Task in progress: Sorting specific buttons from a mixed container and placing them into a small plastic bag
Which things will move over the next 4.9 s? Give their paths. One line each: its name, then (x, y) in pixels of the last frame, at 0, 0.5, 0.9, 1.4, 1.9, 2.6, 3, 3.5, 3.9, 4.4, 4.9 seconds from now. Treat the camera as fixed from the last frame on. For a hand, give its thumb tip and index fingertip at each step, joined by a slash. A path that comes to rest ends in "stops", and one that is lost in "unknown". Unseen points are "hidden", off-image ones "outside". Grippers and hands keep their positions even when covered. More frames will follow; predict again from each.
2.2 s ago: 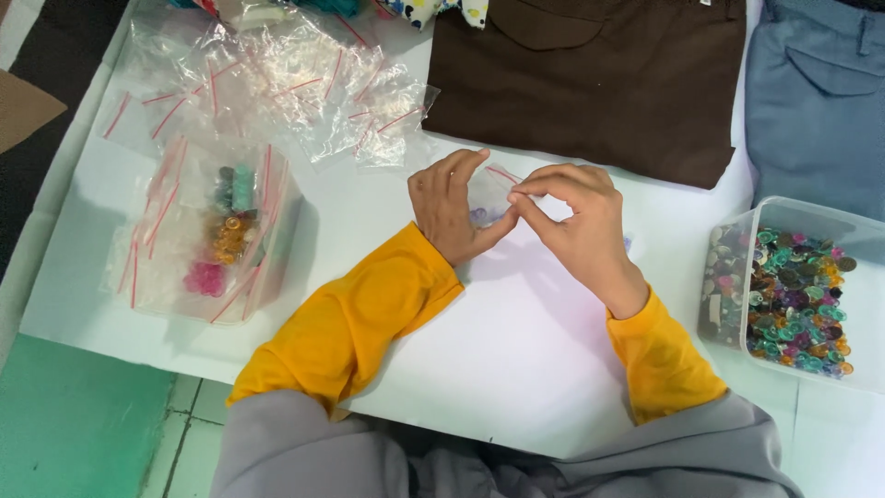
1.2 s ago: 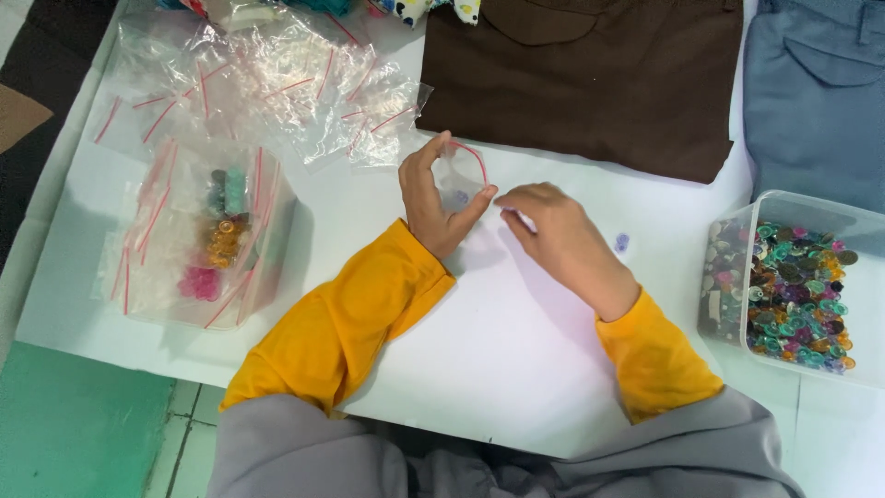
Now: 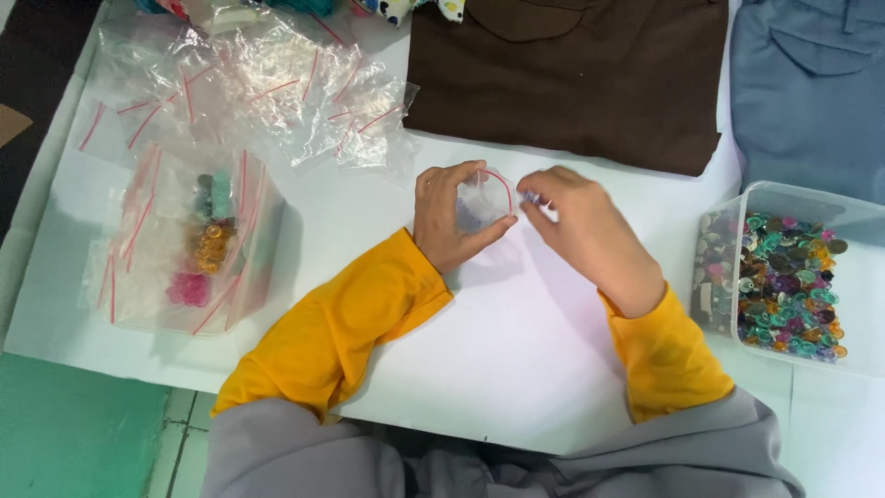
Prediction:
small clear zip bag with red strip: (483, 199) (492, 207) (487, 188) (530, 228) (522, 218) (520, 208) (526, 231) (515, 196) (561, 185) stops
small translucent purple button: hidden hidden (576, 246) (590, 192) hidden hidden hidden hidden hidden hidden hidden
small translucent purple button: (613, 237) (613, 237) (613, 237) (613, 237) (613, 237) (609, 183) hidden hidden hidden hidden hidden
left hand: (512, 219)/(482, 164) (519, 230)/(495, 175) (471, 174)/(509, 163) (513, 195)/(575, 222) (509, 173)/(571, 203) (506, 170)/(561, 187) (524, 200)/(564, 224) (487, 162)/(533, 169) (551, 215)/(553, 184) (550, 210)/(551, 188) (549, 228)/(552, 193)
right hand: (528, 202)/(519, 192) (532, 187)/(525, 175) (570, 252)/(560, 229) (593, 203)/(596, 186) (602, 189)/(597, 173) (600, 186)/(607, 173) (560, 213)/(555, 202) (530, 217)/(538, 187) (559, 196)/(553, 202) (548, 210)/(552, 198) (557, 203)/(565, 199)

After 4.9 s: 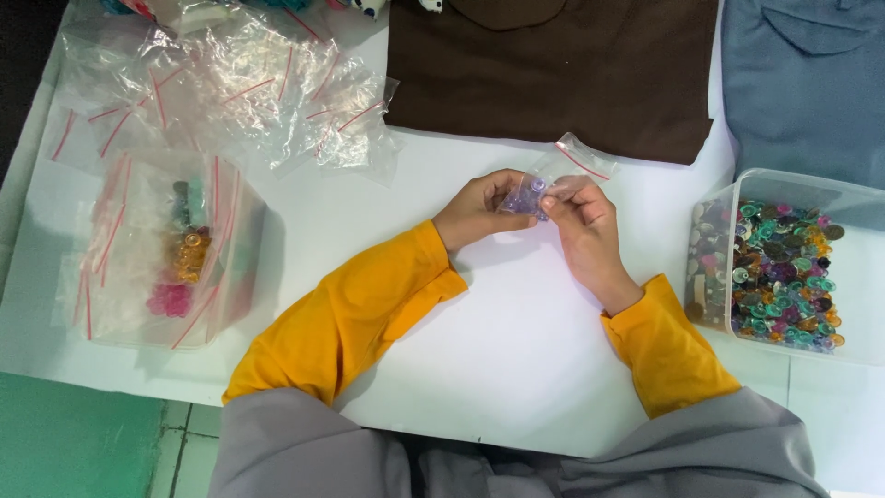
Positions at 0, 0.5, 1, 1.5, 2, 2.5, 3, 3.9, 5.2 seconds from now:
small clear zip bag with red strip: (553, 180) (552, 166) (552, 172) (552, 174) (542, 183) (549, 170) (555, 154) (555, 176) (558, 171)
left hand: (537, 223)/(539, 187) (537, 221)/(538, 190) (537, 221)/(534, 195) (535, 213)/(536, 195) (528, 215)/(531, 202) (530, 210)/(527, 200) (520, 187)/(527, 170) (544, 223)/(537, 180) (533, 211)/(535, 200)

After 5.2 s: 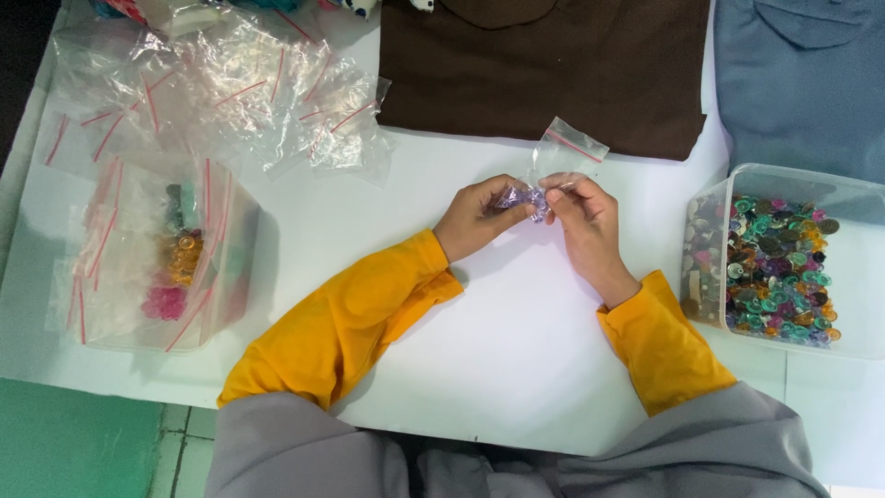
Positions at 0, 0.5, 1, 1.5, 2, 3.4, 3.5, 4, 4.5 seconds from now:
left hand: (528, 209)/(529, 198) (526, 204)/(532, 191) (530, 210)/(533, 196) (530, 207)/(533, 188) (516, 182)/(525, 176) (522, 188)/(533, 176) (523, 188)/(536, 180) (525, 191)/(536, 184) (518, 182)/(528, 172)

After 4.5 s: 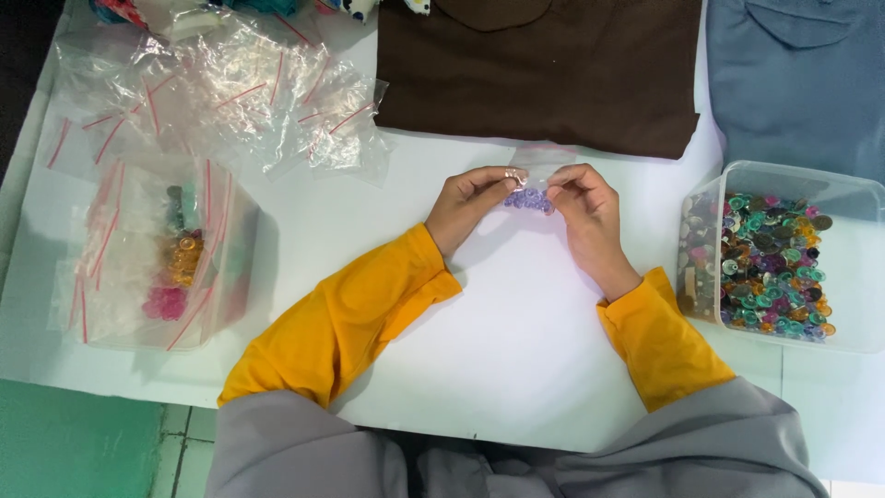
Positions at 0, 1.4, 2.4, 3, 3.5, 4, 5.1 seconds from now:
small clear zip bag with red strip: (536, 178) (521, 210) (521, 212) (525, 234) (523, 234) (525, 219) (524, 227)
left hand: (514, 181)/(524, 172) (503, 178)/(513, 173) (506, 180)/(498, 184) (523, 202)/(514, 202) (524, 203)/(520, 200) (514, 190)/(513, 190) (520, 193)/(516, 191)
right hand: (552, 189)/(551, 182) (529, 216)/(529, 208) (548, 187)/(555, 197) (533, 196)/(537, 202) (530, 201)/(531, 201) (544, 188)/(540, 186) (532, 196)/(535, 195)

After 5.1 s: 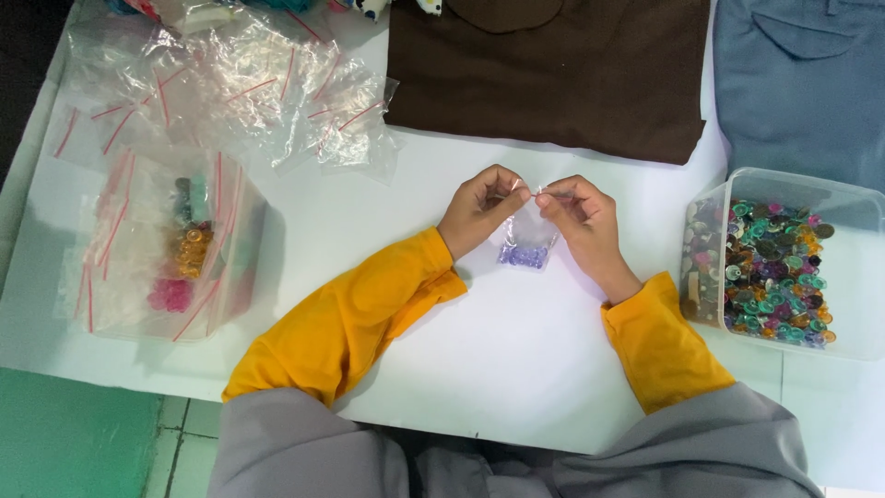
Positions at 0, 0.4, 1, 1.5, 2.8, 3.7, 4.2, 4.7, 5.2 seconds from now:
small clear zip bag with red strip: (530, 228) (524, 232) (470, 248) (284, 232) (211, 247) (215, 252) (215, 252) hidden hidden
left hand: (528, 193)/(524, 192) (525, 198)/(523, 189) (454, 233)/(448, 229) (204, 268)/(193, 267) (162, 305)/(171, 278) (357, 259)/(348, 245) (496, 250)/(490, 231) (637, 265)/(667, 253) (715, 286)/(753, 234)
right hand: (540, 197)/(543, 196) (533, 205)/(534, 198) (470, 245)/(464, 215) (234, 222)/(216, 235) (211, 213)/(187, 227) (354, 257)/(344, 237) (499, 244)/(501, 220) (674, 337)/(657, 287) (736, 308)/(773, 231)

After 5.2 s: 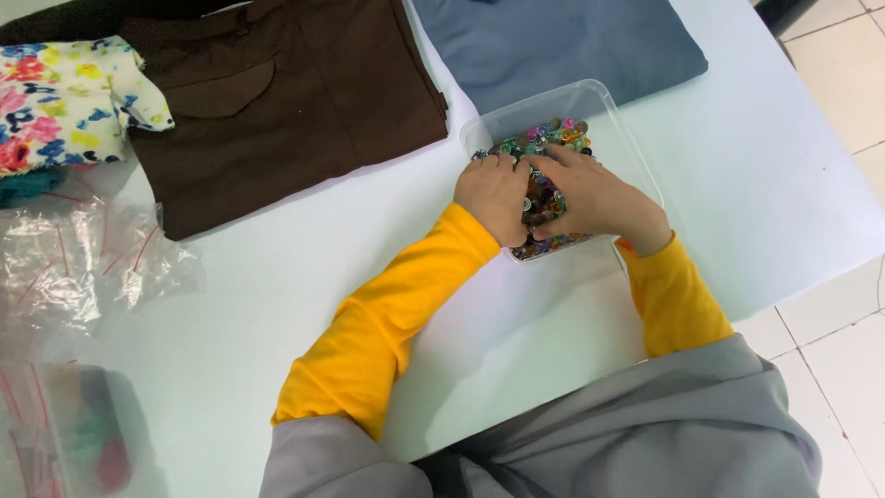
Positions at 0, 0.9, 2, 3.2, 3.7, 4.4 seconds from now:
left hand: (522, 225)/(523, 168) (520, 162)/(532, 129) (523, 169)/(528, 160) (524, 177)/(527, 156) (525, 166)/(532, 128) (517, 162)/(523, 163)
right hand: (528, 241)/(525, 161) (557, 150)/(548, 136) (573, 162)/(545, 127) (571, 136)/(548, 119) (548, 176)/(550, 150) (565, 169)/(557, 174)

